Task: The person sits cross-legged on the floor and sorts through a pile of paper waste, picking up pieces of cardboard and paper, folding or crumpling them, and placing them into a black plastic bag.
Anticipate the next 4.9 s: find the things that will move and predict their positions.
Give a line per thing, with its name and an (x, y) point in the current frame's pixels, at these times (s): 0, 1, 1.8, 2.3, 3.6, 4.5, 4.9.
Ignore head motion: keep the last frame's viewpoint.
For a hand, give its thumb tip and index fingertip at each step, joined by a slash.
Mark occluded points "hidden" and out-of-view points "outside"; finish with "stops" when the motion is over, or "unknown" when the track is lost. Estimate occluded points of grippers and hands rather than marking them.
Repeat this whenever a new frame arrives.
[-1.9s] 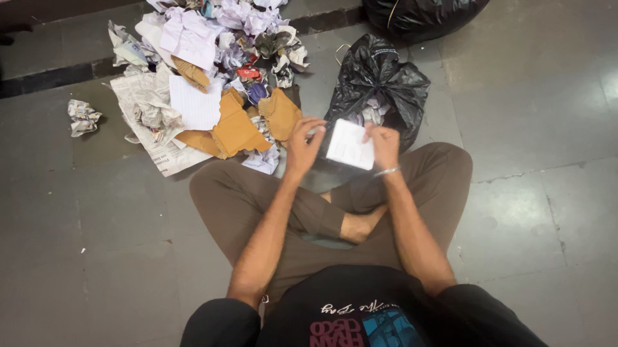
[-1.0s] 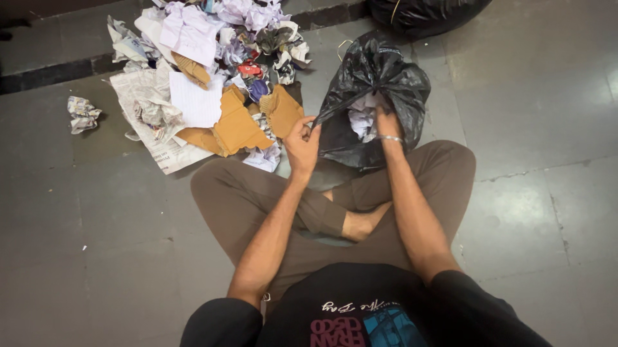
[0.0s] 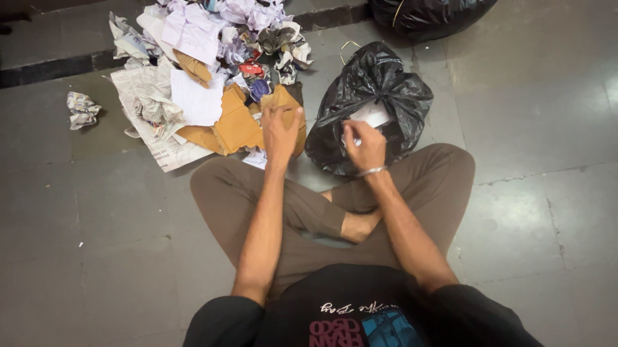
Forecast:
small torn cardboard piece: (281, 100) (276, 106) (335, 129) (340, 125) (380, 115) hidden hidden
left hand: (300, 113)/(289, 108) (258, 107)/(249, 95) (302, 123)/(307, 122) (327, 134)/(323, 105) (323, 125)/(321, 119) (330, 127)/(330, 121) (335, 131)/(336, 124)
right hand: (347, 128)/(347, 124) (342, 139)/(340, 133) (360, 134)/(362, 119) (358, 135)/(374, 110) (390, 116)/(385, 112) (363, 107)/(370, 95) (362, 113)/(374, 104)

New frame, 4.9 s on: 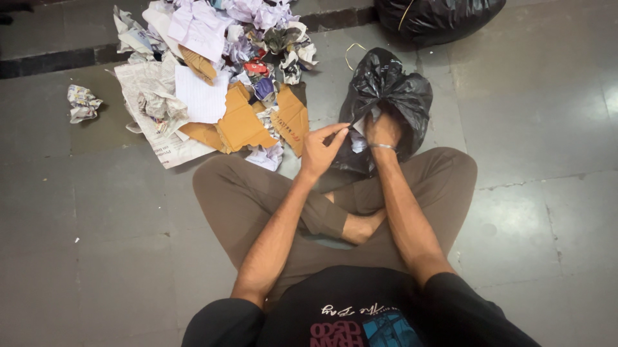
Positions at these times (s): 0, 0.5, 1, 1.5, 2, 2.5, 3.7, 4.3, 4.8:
long torn cardboard piece: (291, 118) (291, 118) (291, 118) (299, 115) (291, 109) (320, 103) (349, 143) (343, 150) (341, 156)
left hand: (345, 130)/(346, 123) (327, 128)/(323, 113) (296, 128)/(287, 107) (308, 142)/(287, 116) (296, 126)/(278, 114) (282, 121)/(298, 110) (334, 146)/(330, 124) (332, 146)/(328, 130) (328, 144)/(332, 131)
right hand: (369, 113)/(382, 104) (363, 118)/(363, 114) (351, 141)/(351, 134) (359, 137)/(358, 131) (359, 136)/(358, 130) (358, 136)/(359, 125) (354, 143)/(350, 123) (348, 148)/(346, 133) (347, 161)/(341, 140)

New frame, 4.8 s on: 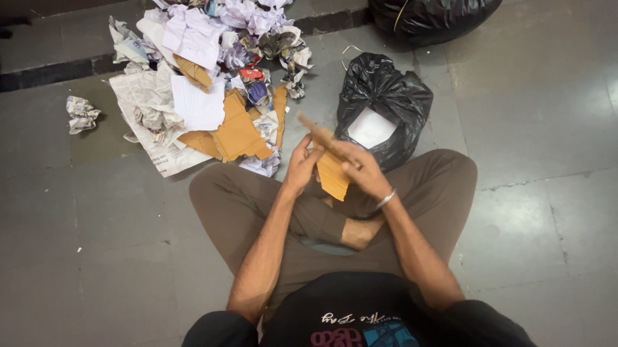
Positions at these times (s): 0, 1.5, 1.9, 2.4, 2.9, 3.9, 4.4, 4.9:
open black plastic bag: (383, 104) (373, 106) (361, 109) (355, 112) (351, 113) (365, 100) (370, 105) (360, 117)
long torn cardboard piece: (329, 160) (374, 140) (386, 134) (406, 123) stops
left hand: (322, 149)/(326, 136) (331, 143)/(329, 131) (346, 155)/(347, 141) (313, 136)/(316, 131) (320, 139)/(326, 149) (350, 158)/(329, 135) (318, 145)/(319, 139) (293, 137)/(296, 135)
right hand: (341, 165)/(334, 144) (395, 136)/(393, 123) (371, 110)/(388, 95) (354, 130)/(365, 127) (335, 142)/(344, 127) (368, 92)/(377, 78) (346, 120)/(355, 99) (368, 119)/(378, 113)

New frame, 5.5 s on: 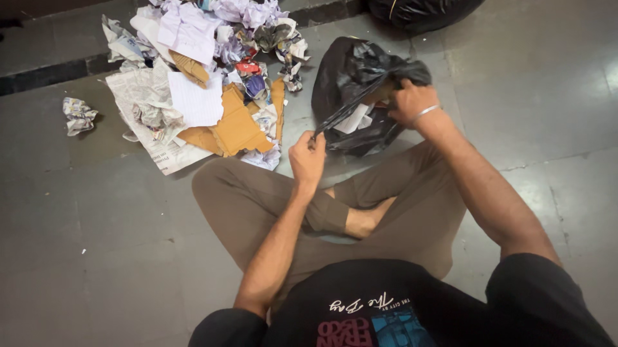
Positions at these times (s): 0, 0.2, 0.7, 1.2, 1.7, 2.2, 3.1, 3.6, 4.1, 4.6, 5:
open black plastic bag: (365, 94) (370, 95) (393, 95) (397, 101) (397, 101) (397, 101) (397, 101) (397, 101) (397, 101) (392, 93) (387, 93)
small crumpled newspaper scrap: (291, 78) (291, 78) (291, 78) (291, 78) (287, 82) (287, 99) (340, 158) (327, 146) (381, 147) (401, 103) hidden
left hand: (322, 134)/(321, 140) (323, 132)/(322, 143) (327, 135)/(326, 141) (300, 119)/(297, 118) (294, 107)/(287, 76) (296, 111)/(296, 103) (335, 150)/(350, 134) (322, 129)/(320, 112) (354, 144)/(355, 130) (357, 143)/(363, 132) (353, 137)/(359, 127)
right hand: (394, 117)/(396, 96) (406, 121)/(408, 88) (404, 114)/(415, 95) (309, 165)/(310, 163) (304, 183)/(304, 181) (307, 174)/(307, 172) (344, 164)/(337, 152) (328, 171)/(327, 138) (384, 154)/(395, 138) (396, 104)/(403, 98) (393, 99)/(402, 85)

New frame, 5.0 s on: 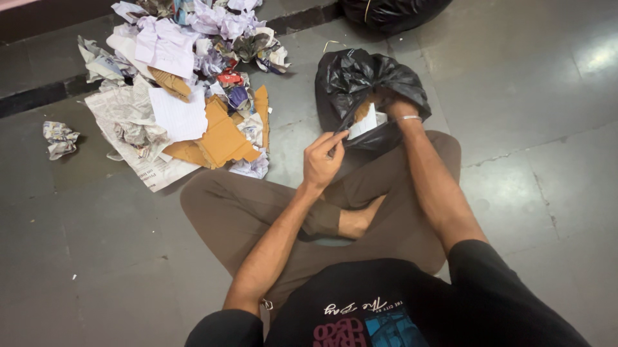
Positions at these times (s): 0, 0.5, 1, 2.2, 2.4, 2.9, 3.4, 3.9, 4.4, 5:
crumpled newspaper piece: (251, 128) (251, 128) hidden (264, 120) (262, 102) (301, 132) (322, 149) (322, 160) (329, 177) (375, 127)
left hand: (341, 141)/(345, 132) (325, 131)/(323, 116) (259, 119)/(243, 90) (258, 120)/(248, 116) (258, 108)/(247, 101) (289, 130)/(290, 109) (335, 150)/(330, 140) (328, 151)/(328, 141) (312, 160)/(329, 122) (343, 149)/(333, 128)
right hand: (379, 100)/(387, 87) (374, 105)/(380, 103) (336, 145)/(338, 142) (326, 157)/(328, 156) (328, 157)/(329, 153) (322, 165)/(330, 149) (328, 160)/(326, 152) (322, 174)/(329, 150) (322, 181)/(324, 164) (363, 122)/(374, 127)

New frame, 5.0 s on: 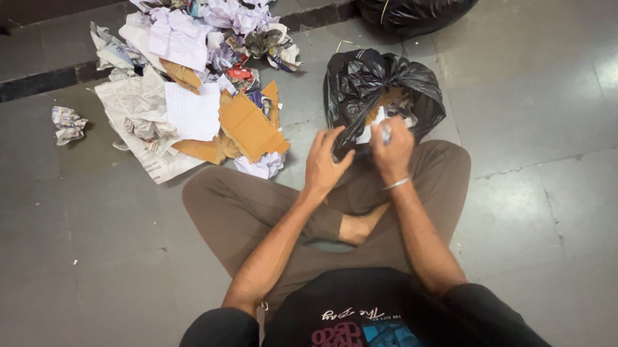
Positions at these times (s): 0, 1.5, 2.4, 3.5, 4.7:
open black plastic bag: (382, 98) (381, 104) (372, 104) (366, 110) (366, 110)
wide creased cardboard piece: (251, 127) (251, 127) (251, 127) (251, 127) (237, 115)
left hand: (350, 152)/(341, 130) (355, 160)/(356, 151) (309, 131)/(305, 123) (290, 139)/(261, 115) (266, 127)/(263, 121)
right hand: (372, 126)/(382, 132) (390, 100)/(395, 98) (384, 115)/(389, 108) (373, 111)/(379, 95) (328, 166)/(324, 162)

